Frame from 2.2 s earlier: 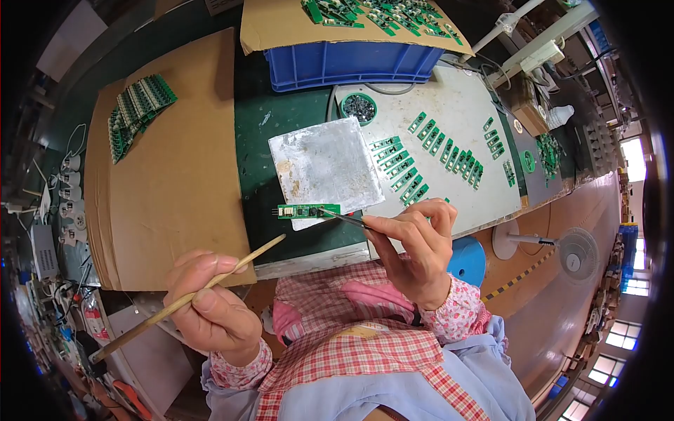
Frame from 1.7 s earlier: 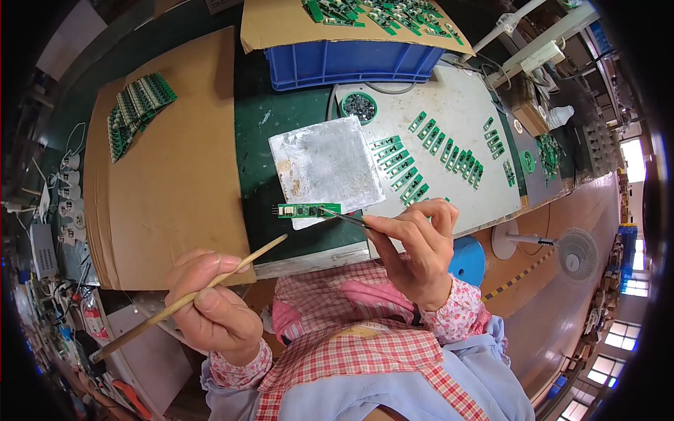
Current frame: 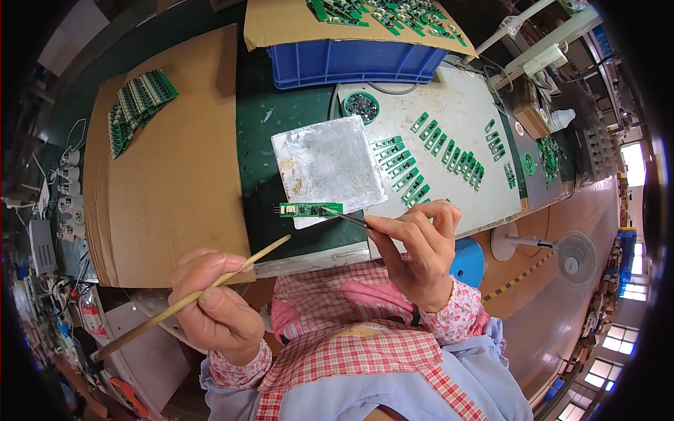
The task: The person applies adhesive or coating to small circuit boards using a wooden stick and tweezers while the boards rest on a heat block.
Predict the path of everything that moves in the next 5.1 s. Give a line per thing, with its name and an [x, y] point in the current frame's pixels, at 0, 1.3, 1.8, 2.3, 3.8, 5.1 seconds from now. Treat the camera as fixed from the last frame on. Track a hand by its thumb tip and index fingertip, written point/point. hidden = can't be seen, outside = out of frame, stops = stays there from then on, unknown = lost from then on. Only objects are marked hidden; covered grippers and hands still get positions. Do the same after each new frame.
wooden stick: [193, 297] [194, 297] [194, 297] hidden [193, 334] [184, 320]
black tweezers: [358, 221] hidden [358, 221] [358, 221] [386, 230] [376, 243]

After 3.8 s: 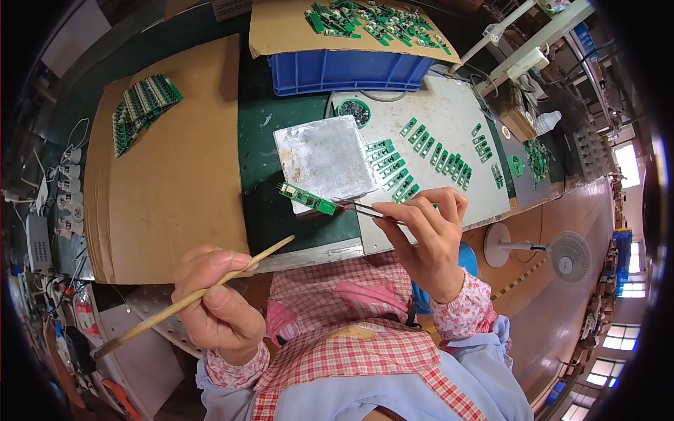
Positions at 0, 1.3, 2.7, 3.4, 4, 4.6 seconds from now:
wooden stick: [195, 296] [187, 286] [386, 249] [394, 245] [429, 247] [468, 239]
black tweezers: [377, 214] [368, 229] [499, 209] [499, 206] [500, 211] [504, 204]
small green circuit board: [307, 199] [309, 205] [492, 185] [491, 180] stops
left hand: [211, 290]/[217, 252] [192, 283]/[201, 254] [382, 255]/[379, 226] [390, 249]/[383, 227] [440, 246]/[415, 234] [472, 238]/[462, 237]
right hand: [383, 220]/[382, 204] [375, 232]/[368, 228] [503, 211]/[498, 210] [501, 207]/[496, 206] [505, 214]/[498, 213] [502, 205]/[506, 202]

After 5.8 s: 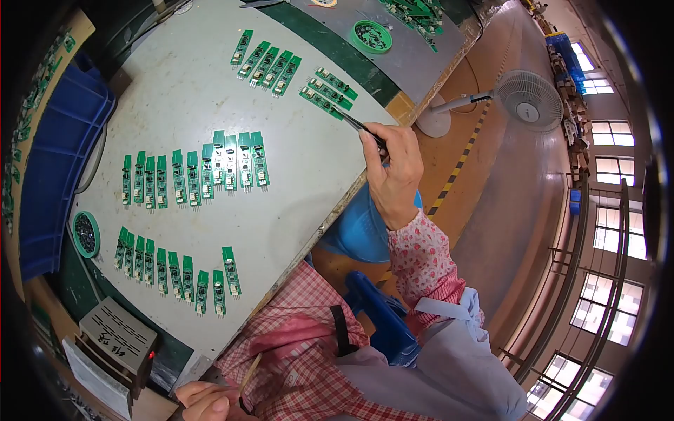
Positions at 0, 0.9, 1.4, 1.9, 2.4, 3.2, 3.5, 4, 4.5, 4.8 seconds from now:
wooden stick: [239, 392] [242, 394] [243, 399] outside outside outside outside outside stops
black tweezers: [362, 128] [365, 129] [367, 129] [367, 173] [347, 225] [278, 128] [285, 134] [302, 170] [330, 219] [338, 234]
small green circuit board: [259, 159] [259, 159] [259, 159] [259, 159] [259, 159] [259, 159] [265, 179] [275, 198] [288, 223] [287, 228]
left hand: outside/[215, 401] outside/[219, 399] outside/[226, 407] outside outside outside outside outside outside outside

